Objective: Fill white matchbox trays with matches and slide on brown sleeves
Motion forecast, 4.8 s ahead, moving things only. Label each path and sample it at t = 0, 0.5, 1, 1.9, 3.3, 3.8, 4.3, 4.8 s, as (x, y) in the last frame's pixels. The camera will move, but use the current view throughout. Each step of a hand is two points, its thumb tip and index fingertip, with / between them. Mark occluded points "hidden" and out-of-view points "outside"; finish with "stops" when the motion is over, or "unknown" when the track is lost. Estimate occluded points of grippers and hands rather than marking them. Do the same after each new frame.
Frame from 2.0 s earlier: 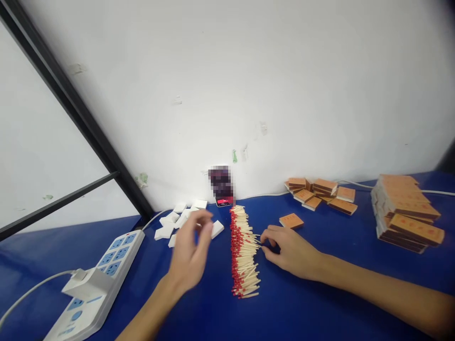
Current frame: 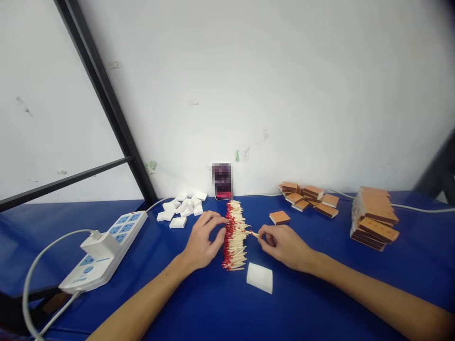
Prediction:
small bunch of red-tipped matches: (252, 234) (266, 251) (263, 249) (261, 249) (263, 250) (263, 251) stops
left hand: (224, 228)/(231, 223) (233, 224)/(237, 223) (233, 232)/(237, 232) (255, 273)/(258, 256) (230, 230)/(229, 238) (230, 229)/(225, 240) (227, 229)/(224, 237) (235, 245)/(233, 248)
right hand: (260, 239)/(261, 242) (280, 255)/(282, 257) (274, 254)/(274, 251) (266, 245)/(268, 247) (267, 248)/(270, 251) (269, 255)/(269, 257) (266, 249)/(267, 250) (267, 247)/(268, 250)

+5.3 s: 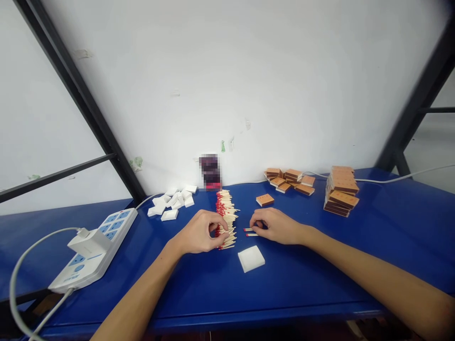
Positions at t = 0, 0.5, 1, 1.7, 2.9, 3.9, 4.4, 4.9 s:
small bunch of red-tipped matches: (252, 232) (252, 234) (252, 235) (250, 248) (249, 250) (236, 260) (231, 253) (230, 256)
left hand: (227, 234)/(226, 236) (227, 240)/(228, 243) (219, 257)/(227, 245) (221, 263)/(225, 249) (223, 263)/(226, 248) (226, 267)/(228, 250) (222, 267)/(228, 253) (218, 262)/(223, 259)
right hand: (255, 228)/(253, 231) (258, 230)/(257, 233) (256, 236)/(258, 235) (256, 251)/(257, 248) (250, 253)/(255, 246) (240, 258)/(245, 260) (236, 252)/(236, 253) (236, 254)/(239, 255)

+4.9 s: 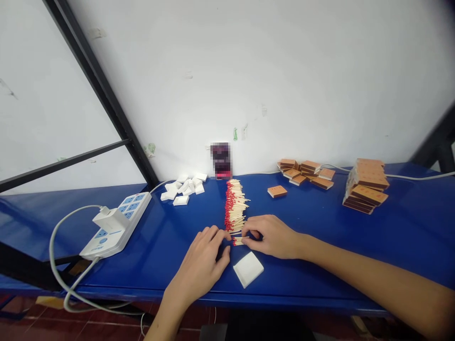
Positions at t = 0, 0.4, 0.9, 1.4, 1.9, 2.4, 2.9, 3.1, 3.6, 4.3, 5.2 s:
left hand: (228, 246)/(232, 244) (228, 247)/(233, 243) (226, 243)/(229, 237) (228, 244)/(231, 233) (229, 247)/(235, 232) (214, 238)/(217, 241) (212, 243)/(218, 241) (214, 243)/(220, 240) (221, 241)/(227, 236) stops
right hand: (245, 240)/(248, 242) (248, 240)/(245, 242) (248, 241)/(248, 243) (246, 241)/(237, 238) (247, 240)/(240, 239) (249, 239)/(242, 241) (249, 238)/(247, 243) (250, 238)/(247, 242) (249, 240)/(241, 241) stops

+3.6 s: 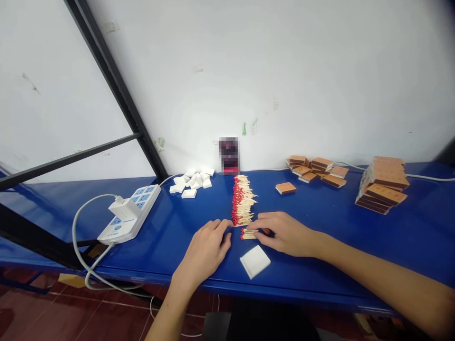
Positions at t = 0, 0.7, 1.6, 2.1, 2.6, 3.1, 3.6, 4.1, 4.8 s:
right hand: (256, 234)/(248, 234) (259, 238)/(245, 240) (257, 238)/(245, 237) (256, 237)/(246, 236) (256, 236)/(246, 234) (256, 233)/(244, 229) (254, 232)/(244, 226) (254, 232)/(243, 227) (256, 232)/(249, 231)

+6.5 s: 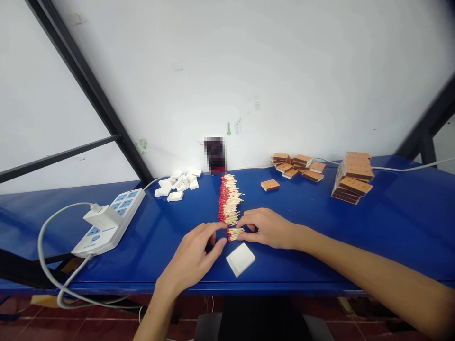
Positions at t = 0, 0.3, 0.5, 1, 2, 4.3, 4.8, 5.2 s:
left hand: (225, 240)/(228, 228) (240, 281)/(231, 245) (233, 270)/(228, 249) (225, 237)/(231, 230) (227, 239)/(232, 234) unknown
right hand: (237, 238)/(238, 234) (239, 237)/(240, 233) (238, 238)/(241, 234) (238, 236)/(241, 235) (238, 235)/(237, 235) (244, 234)/(240, 237) stops

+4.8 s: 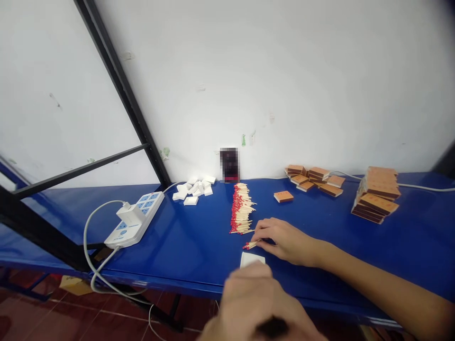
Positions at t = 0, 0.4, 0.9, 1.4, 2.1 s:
left hand: (292, 299)/(279, 302) (238, 245)/(237, 245) (242, 256)/(239, 249) (247, 269)/(238, 260) (248, 268)/(238, 256)
right hand: (255, 243)/(252, 248) (256, 243)/(252, 247) (257, 243)/(253, 249) (260, 244)/(254, 248) (258, 254)/(252, 257)

